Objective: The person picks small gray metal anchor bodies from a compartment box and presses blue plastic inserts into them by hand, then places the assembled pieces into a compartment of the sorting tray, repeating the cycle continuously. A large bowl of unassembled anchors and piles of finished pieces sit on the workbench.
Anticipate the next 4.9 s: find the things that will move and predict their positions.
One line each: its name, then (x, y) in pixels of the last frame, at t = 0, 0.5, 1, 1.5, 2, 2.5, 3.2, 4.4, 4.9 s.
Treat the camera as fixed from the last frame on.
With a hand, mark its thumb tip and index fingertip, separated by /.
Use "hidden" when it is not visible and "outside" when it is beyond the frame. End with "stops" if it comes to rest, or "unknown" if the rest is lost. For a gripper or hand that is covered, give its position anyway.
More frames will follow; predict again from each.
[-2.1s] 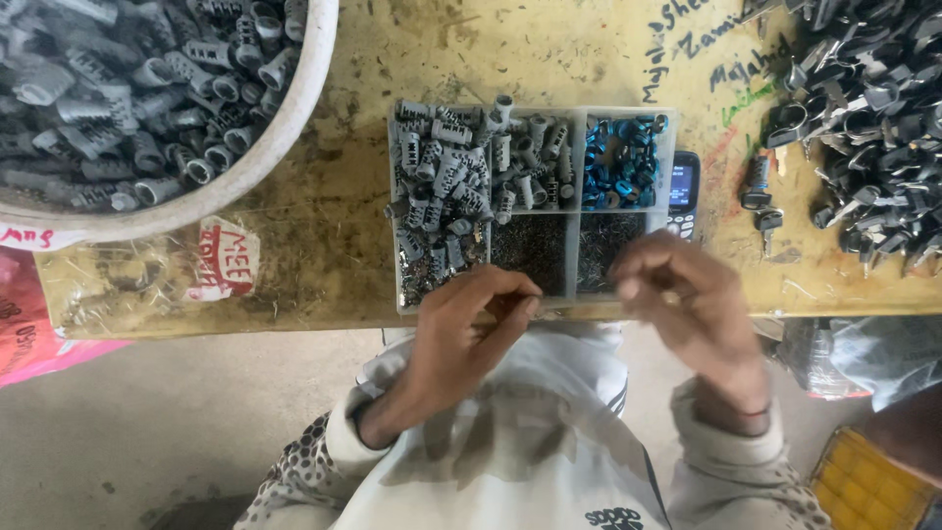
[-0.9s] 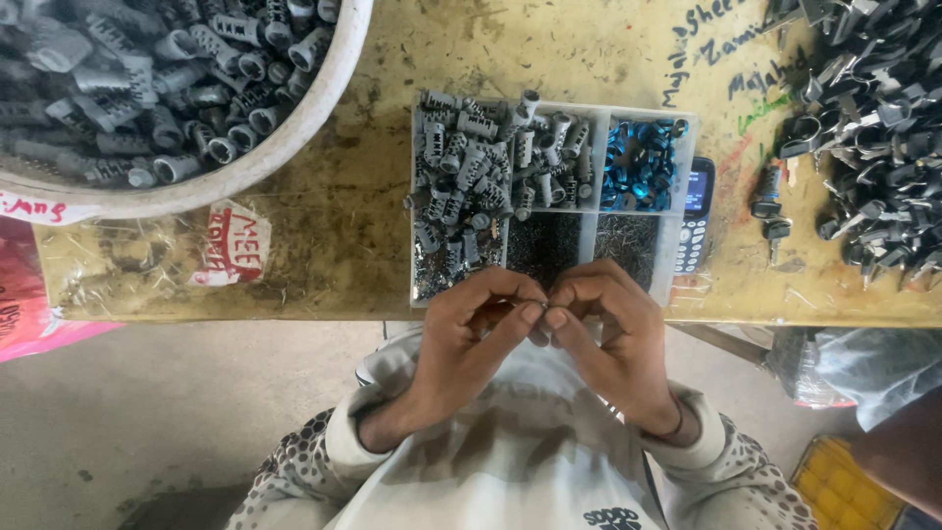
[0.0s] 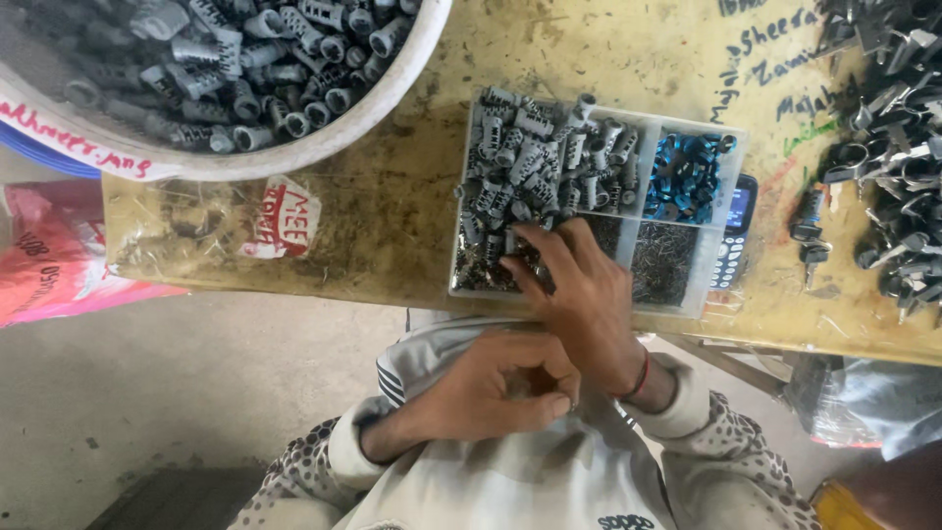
gray metal cylinder body: (512, 240) (517, 246) hidden hidden hidden (593, 320) (594, 329) (581, 295) (581, 299)
left hand: (560, 407)/(559, 399) (553, 380)/(554, 373) (549, 330)/(553, 326) (519, 314)/(525, 309) (523, 314)/(530, 312) (561, 340)/(571, 335) (573, 339)/(568, 330) (575, 305)/(585, 290) (568, 311)/(573, 306)
right hand: (510, 263)/(524, 231) (529, 258)/(533, 241) (587, 327)/(575, 310) (605, 399)/(593, 377) (518, 352)/(515, 349) (608, 335)/(603, 302) (604, 323)/(609, 306) (653, 155)/(666, 136) (716, 180)/(731, 180)

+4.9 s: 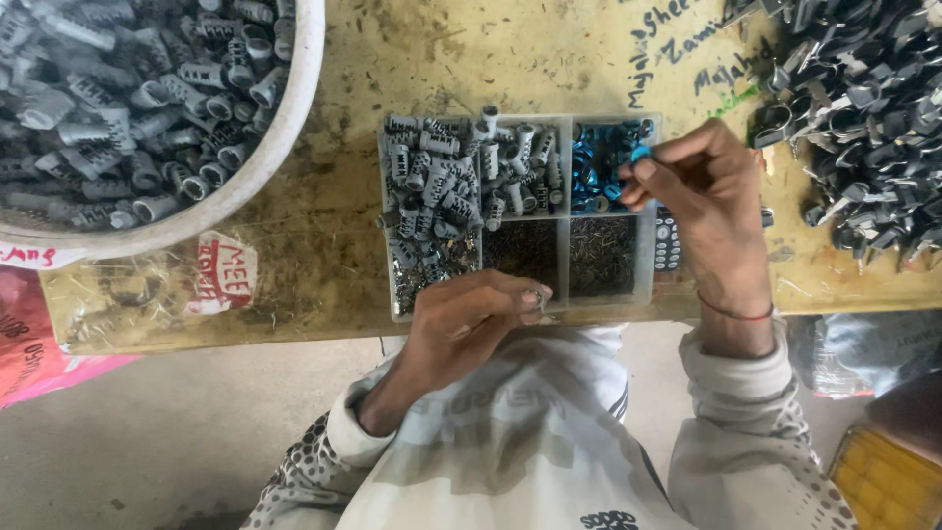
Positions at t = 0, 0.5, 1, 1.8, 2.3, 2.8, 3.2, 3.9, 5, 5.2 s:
gray metal cylinder body: (534, 299) (538, 297) (541, 297) (538, 296) (537, 287) (527, 274) (528, 284) (524, 283) (546, 309) (551, 309)
blue cap insert: (639, 153) (588, 272) (585, 276) (586, 288) (585, 244) (584, 192) hidden hidden hidden hidden
left hand: (524, 313)/(526, 308) (532, 326)/(541, 302) (526, 351)/(538, 303) (532, 336)/(534, 306) (519, 313)/(527, 297) (521, 307)/(520, 291) (521, 309)/(525, 294) (510, 305)/(522, 289) (537, 330)/(536, 317) (550, 333)/(551, 293)
right hand: (645, 161)/(659, 159) (604, 296)/(599, 242) (595, 297)/(590, 258) (607, 296)/(591, 279) (725, 443)/(705, 464) (541, 194)/(513, 170) (580, 158)/(585, 147) (586, 148)/(590, 137) (566, 315)/(557, 288) (553, 322)/(547, 289)

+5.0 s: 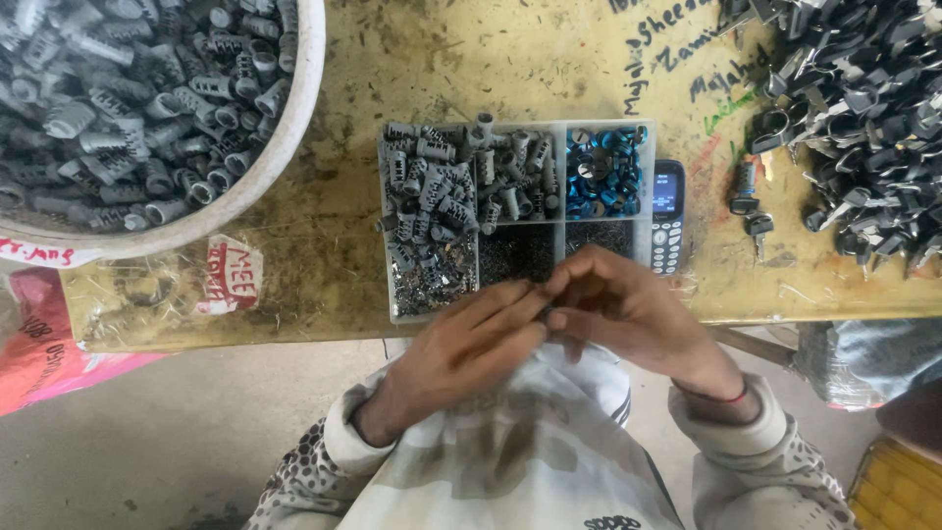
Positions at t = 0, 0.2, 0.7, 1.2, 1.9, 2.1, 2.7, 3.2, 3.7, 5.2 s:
black key pair with lock cylinder attached: (751, 206) (751, 206) (759, 214) (554, 285) hidden hidden hidden hidden hidden hidden
left hand: (536, 333)/(534, 320) (548, 335)/(548, 295) (544, 325)/(545, 300) (534, 323)/(535, 297) (447, 307)/(448, 294) (429, 311)/(441, 288) (429, 299)/(423, 288) (454, 311)/(444, 308) (499, 296)/(502, 283) (515, 323)/(518, 315)
right hand: (566, 319)/(557, 291) (551, 325)/(546, 292) (764, 237)/(808, 217) (556, 326)/(580, 299) (558, 269)/(558, 254) (534, 298)/(520, 266) (532, 302)/(525, 265) (542, 270)/(541, 256) (556, 277)/(542, 275) (564, 301)/(571, 285)

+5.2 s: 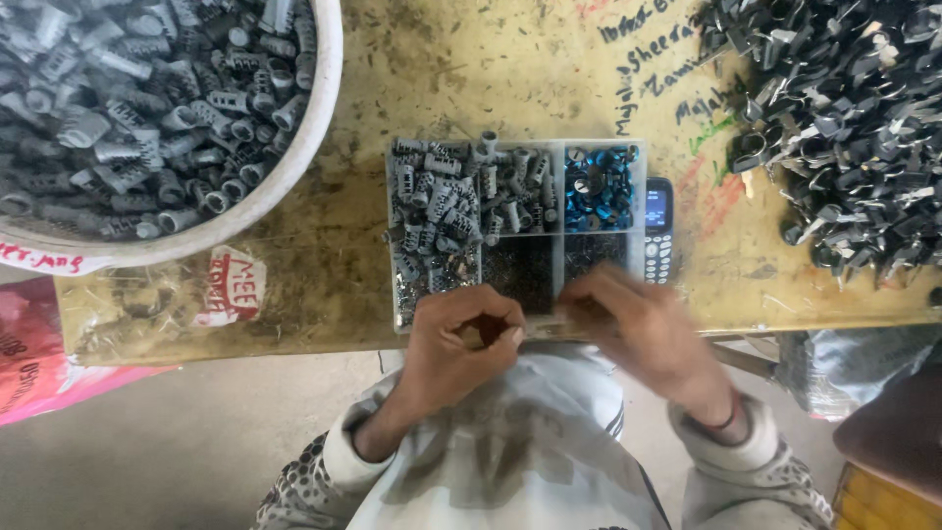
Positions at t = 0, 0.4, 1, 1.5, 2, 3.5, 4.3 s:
left hand: (512, 334)/(515, 327) (513, 331)/(514, 324) (506, 342)/(507, 332) (536, 333)/(536, 322) (545, 328)/(550, 319) (545, 319)/(552, 315) (535, 363)/(541, 357)
right hand: (559, 313)/(565, 298) (606, 282)/(608, 270) (601, 292)/(600, 281) (584, 318)/(584, 309) (589, 335)/(590, 325) (570, 329)/(578, 320) (556, 354)/(555, 350)

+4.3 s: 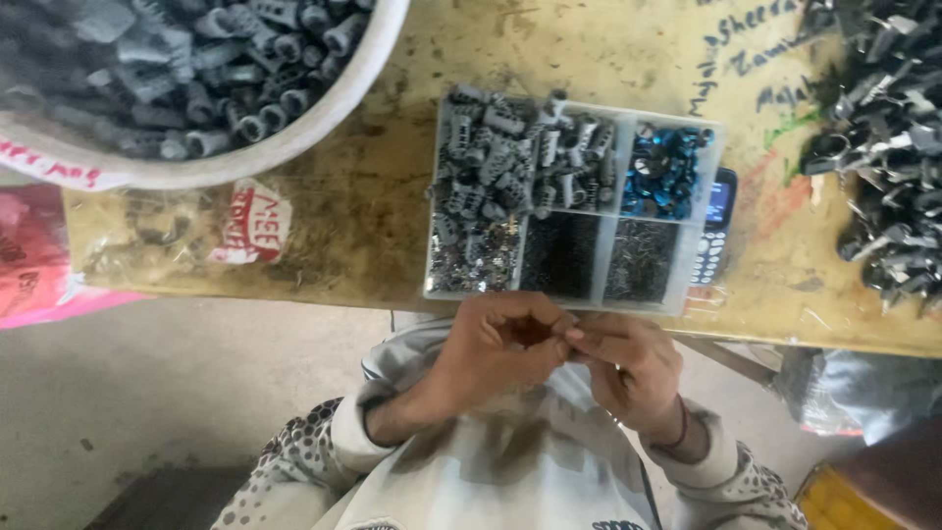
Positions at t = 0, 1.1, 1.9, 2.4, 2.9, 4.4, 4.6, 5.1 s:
gray metal cylinder body: hidden (558, 320) (562, 317) (563, 321) (569, 316) (556, 290) (554, 293) (555, 307)
blue cap insert: hidden hidden hidden hidden (637, 257) (570, 290) (568, 294) (571, 306)
black key pair on a ring: hidden hidden hidden hidden hidden (761, 235) (756, 240) (832, 253)
left hand: (560, 345)/(566, 339) (541, 330)/(534, 325) (559, 335)/(560, 306) (550, 338)/(566, 323) (559, 332)/(560, 328) (561, 304)/(571, 272) (558, 302)/(571, 275) (574, 317)/(578, 296)
right hand: (579, 338)/(581, 335) (563, 324)/(565, 299) (560, 338)/(570, 298) (664, 152)/(672, 137) (659, 268)/(653, 243) (764, 259)/(806, 228) (760, 226)/(783, 216) (872, 249)/(837, 240)

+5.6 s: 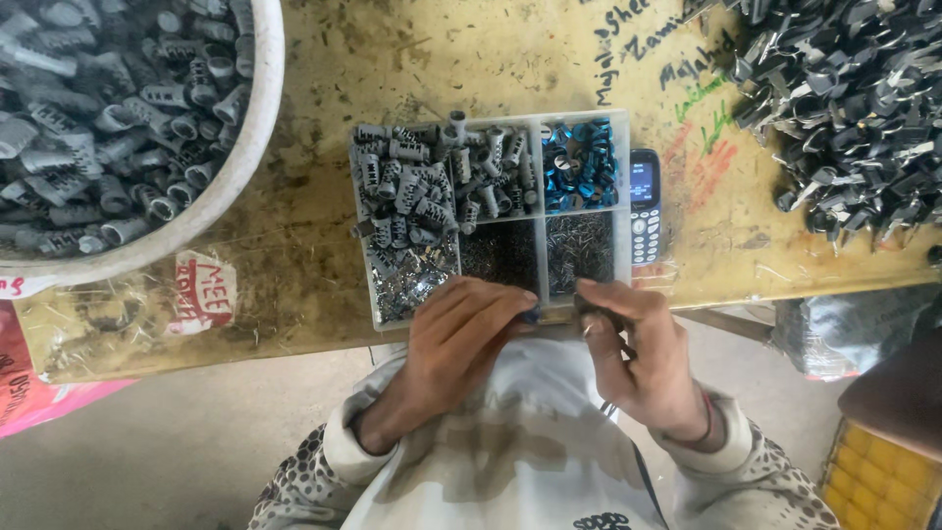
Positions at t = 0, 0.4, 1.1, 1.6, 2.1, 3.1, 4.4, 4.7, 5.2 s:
gray metal cylinder body: (523, 315) (585, 268) (709, 174) stops
black key pair on a ring: (596, 315) (554, 320) (711, 207) stops
left hand: (527, 324)/(525, 297) (538, 335)/(541, 302) (444, 306)/(436, 291) (446, 302)/(438, 295) (429, 312)/(435, 290) (501, 307)/(509, 289) (499, 299)/(498, 290) (503, 310)/(503, 300) (518, 334)/(522, 320)
right hand: (599, 318)/(603, 288) (567, 340)/(553, 285) (700, 227)/(715, 195) (507, 290)/(513, 274) (503, 293)/(507, 277) (527, 300)/(523, 288) (595, 268)/(598, 259) (606, 260)/(604, 246) (548, 340)/(550, 324)

